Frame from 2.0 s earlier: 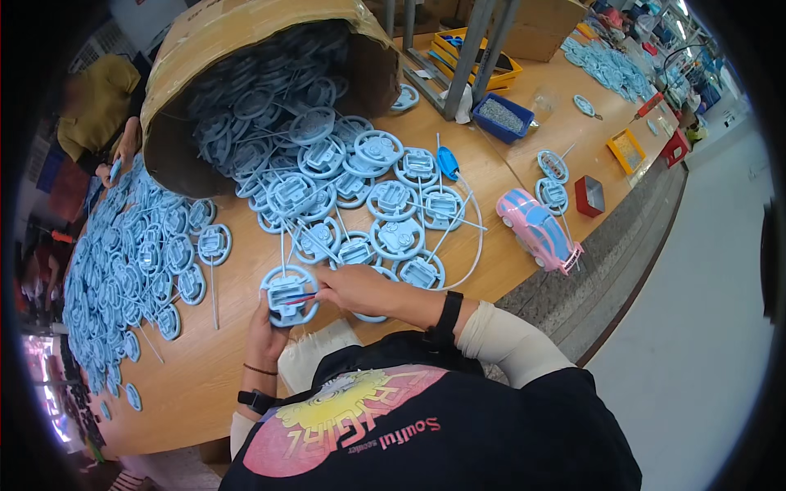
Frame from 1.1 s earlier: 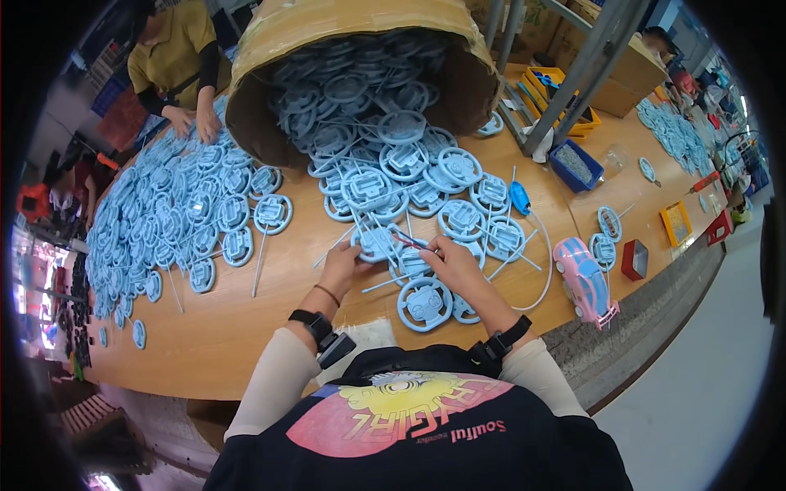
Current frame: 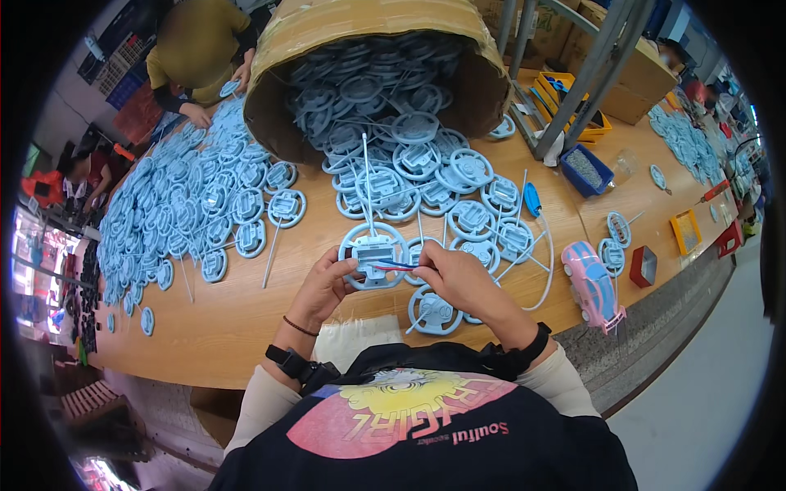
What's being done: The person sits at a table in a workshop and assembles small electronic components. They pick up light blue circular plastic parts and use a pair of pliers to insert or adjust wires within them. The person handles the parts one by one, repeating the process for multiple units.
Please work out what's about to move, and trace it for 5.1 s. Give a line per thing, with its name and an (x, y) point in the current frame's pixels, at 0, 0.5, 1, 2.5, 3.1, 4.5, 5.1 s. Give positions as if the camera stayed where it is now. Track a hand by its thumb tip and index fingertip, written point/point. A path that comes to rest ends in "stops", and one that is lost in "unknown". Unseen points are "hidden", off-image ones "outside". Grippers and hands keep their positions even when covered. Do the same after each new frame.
red and blue test leads on white cable: (400, 266) (398, 264) (400, 264) (432, 244) (415, 251) (394, 280) (357, 294)
light blue steering-wheel remote: (420, 255) (420, 255) (420, 255) (420, 255) (413, 267) (374, 269) (338, 286)
left hand: (352, 258)/(359, 251) (353, 257)/(362, 251) (354, 253)/(363, 245) (233, 226)/(254, 216) (394, 252)/(402, 261) (345, 258)/(361, 261) (319, 270)/(343, 267)
right hand: (417, 272)/(427, 264) (416, 271)/(426, 267) (418, 271)/(428, 267) (442, 257)/(448, 255) (421, 260)/(429, 253) (409, 287)/(420, 280) (373, 301)/(384, 295)

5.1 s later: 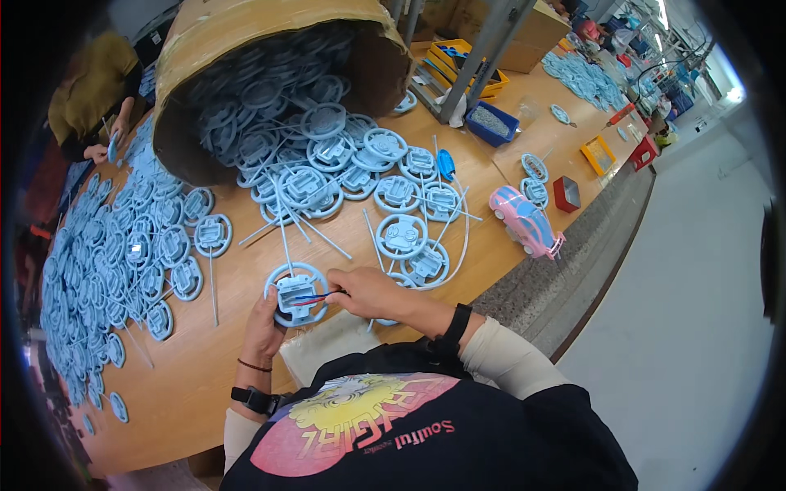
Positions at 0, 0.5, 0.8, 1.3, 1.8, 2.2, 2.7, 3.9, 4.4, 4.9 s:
red and blue test leads on white cable: (314, 297) (360, 220) (375, 220) (396, 225) (379, 255) (381, 265) (375, 259) (389, 218) (375, 212) (361, 252)
light blue steering-wheel remote: (388, 307) (388, 307) (395, 299) (335, 291) (343, 287) (353, 267) (366, 252) hidden hidden hidden
light blue steering-wheel remote: (400, 236) (400, 236) (400, 236) (400, 236) (400, 236) (400, 236) (400, 236) (386, 244) (373, 241) (336, 249)
left hand: (269, 286)/(289, 276) (337, 281)/(339, 279) (377, 294)/(371, 292) (313, 292)/(295, 279) (336, 288)/(324, 286) (321, 273)/(328, 269) (324, 260)/(336, 254) (330, 260)/(319, 244) (342, 250)/(342, 229) (299, 246)/(307, 246)
right hand: (333, 298)/(340, 288) (375, 232)/(386, 228) (393, 230)/(400, 226) (417, 231)/(421, 228) (399, 260)/(403, 255) (401, 266)/(408, 257) (396, 257)/(403, 249) (396, 229)/(407, 234) (389, 221)/(395, 233) (383, 251)/(390, 243)

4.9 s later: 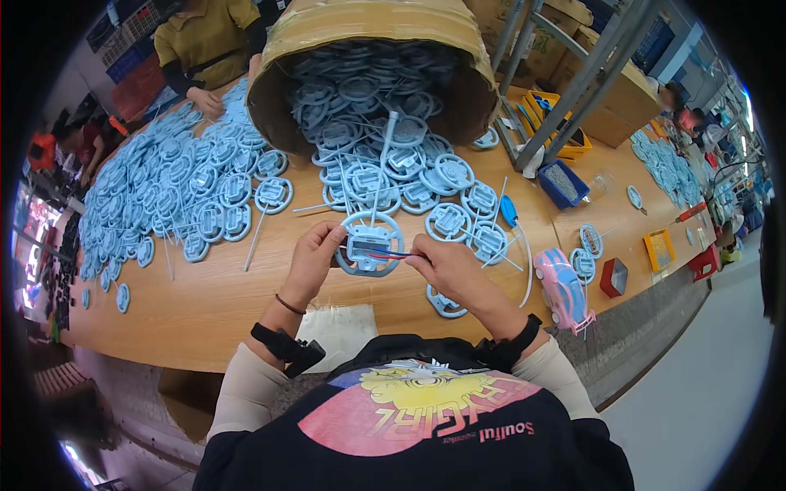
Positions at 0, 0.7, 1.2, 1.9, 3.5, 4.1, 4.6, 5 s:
red and blue test leads on white cable: (391, 254) (387, 263) (423, 273) (420, 258) (414, 256) (415, 262) (405, 269) (384, 286)
light blue steering-wheel remote: (370, 243) (367, 250) (320, 271) hidden hidden hidden hidden hidden
light blue steering-wheel remote: (448, 298) (448, 298) (448, 298) (448, 298) (401, 245) (402, 250) (397, 257) (374, 277)
left hand: (340, 229)/(347, 232) (342, 238)/(362, 237) (294, 251)/(312, 250) (402, 269)/(404, 271) (371, 241)/(381, 245) (375, 245)/(385, 246) (359, 247)/(378, 248) (346, 259)/(362, 265)
right hand: (410, 261)/(420, 257) (403, 272)/(411, 265) (428, 285)/(434, 277) (437, 272)/(440, 266) (431, 264)/(442, 260) (432, 267)/(444, 263) (420, 277)/(430, 272) (403, 292)/(411, 288)

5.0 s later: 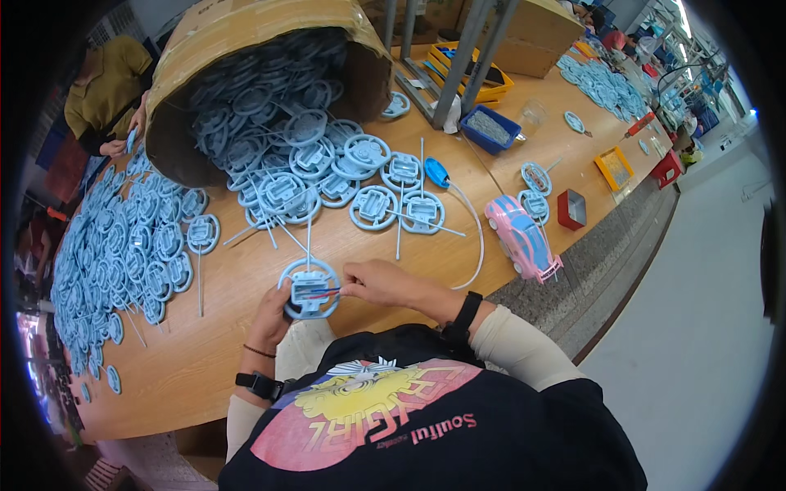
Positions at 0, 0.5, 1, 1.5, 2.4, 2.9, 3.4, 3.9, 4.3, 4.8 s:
red and blue test leads on white cable: (324, 292) (357, 298) (357, 298) (357, 298) (357, 298) (345, 294) (324, 281) (319, 286) (308, 296) (310, 282)
light blue steering-wheel remote: (308, 288) (111, 203) hidden hidden hidden hidden hidden hidden hidden hidden
light blue steering-wheel remote: (373, 209) (371, 208) (337, 241) (285, 273) stops
light blue steering-wheel remote: (421, 212) (419, 210) (381, 227) (329, 251) stops
light blue steering-wheel remote: (366, 151) (366, 151) (366, 151) (366, 151) (332, 232) (269, 284) (302, 279) (303, 279) (294, 285) (295, 276)
left hand: (280, 278)/(299, 277) (140, 229)/(139, 224) (278, 198)/(252, 184) (261, 237)/(244, 216) (291, 278)/(302, 266) (257, 302)/(259, 283) (282, 292)/(288, 279) (277, 293)/(287, 280) (264, 290)/(285, 273) (267, 274)/(278, 262)
right hand: (345, 293)/(353, 285) (385, 219)/(388, 205) (338, 236)/(347, 217) (329, 232)/(328, 225) (350, 206)/(344, 212) (358, 296)/(359, 284) (343, 278)/(343, 272) (339, 282)/(341, 273) (330, 294)/(333, 286) (326, 286)/(330, 279)

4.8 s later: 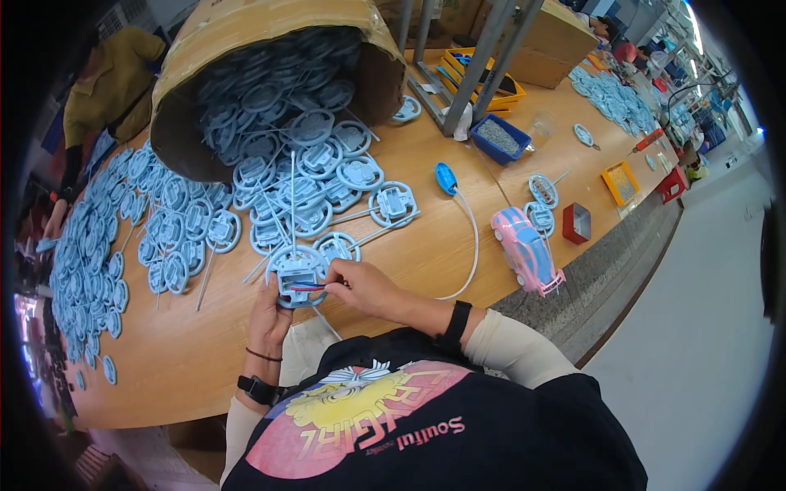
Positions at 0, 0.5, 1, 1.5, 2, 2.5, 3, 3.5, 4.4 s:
red and blue test leads on white cable: (313, 286) (372, 232) (385, 197) (355, 227) (312, 260) (316, 277) (309, 284) (300, 294) (367, 280)
light blue steering-wheel remote: (336, 252) (336, 252) (336, 252) (336, 252) (336, 252) (336, 252) (336, 252) (336, 252) (349, 283)
light blue steering-wheel remote: (298, 277) (180, 265) hidden hidden hidden hidden hidden hidden hidden
light blue steering-wheel remote: (393, 204) (393, 204) (393, 202) (361, 248) (291, 269) (292, 274) (295, 276) (287, 288) hidden
left hand: (270, 275)/(281, 262) (161, 273)/(168, 263) (262, 243)/(279, 238) (334, 282)/(342, 273) (263, 275)/(266, 264) (266, 275)/(275, 270) (258, 282)/(275, 271) (258, 292)/(279, 278) (347, 267)/(342, 248)
right hand: (329, 291)/(334, 283) (382, 243)/(383, 235) (402, 209)/(401, 190) (368, 258)/(379, 224) (340, 261)/(342, 250) (341, 274)/(344, 267) (333, 282)/(334, 272) (319, 295)/(320, 285) (385, 276)/(387, 271)

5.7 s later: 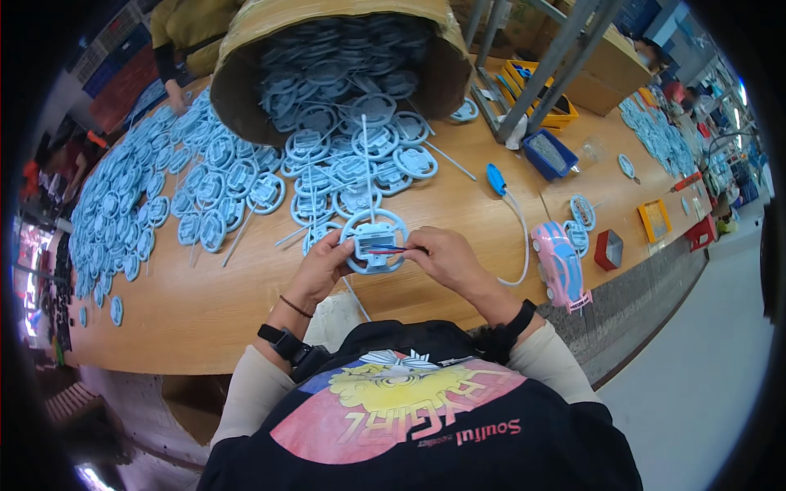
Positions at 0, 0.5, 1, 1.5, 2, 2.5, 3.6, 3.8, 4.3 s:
red and blue test leads on white cable: (393, 249) (371, 260) (386, 237) (390, 249) (400, 242) (393, 240) (365, 255) (382, 247) (404, 244)
light blue steering-wheel remote: (321, 239) (321, 239) (321, 239) (326, 249) (323, 252) (363, 229) (351, 246) (233, 197) hidden
light blue steering-wheel remote: (375, 241) (358, 250) (192, 152) hidden hidden hidden hidden hidden hidden
left hand: (351, 241)/(360, 233) (330, 239)/(351, 236) (219, 196)/(238, 185) (343, 243)/(351, 229) (336, 238)/(342, 224) (340, 218)/(344, 221) (316, 232)/(333, 231) (212, 199)/(230, 189) (301, 139)/(290, 134)
right hand: (407, 256)/(411, 251) (388, 267)/(392, 261) (400, 248)/(403, 243) (405, 256)/(408, 250) (419, 249)/(421, 245) (412, 244)/(416, 240) (384, 260)/(390, 255) (394, 255)/(397, 249) (422, 256)/(421, 246)

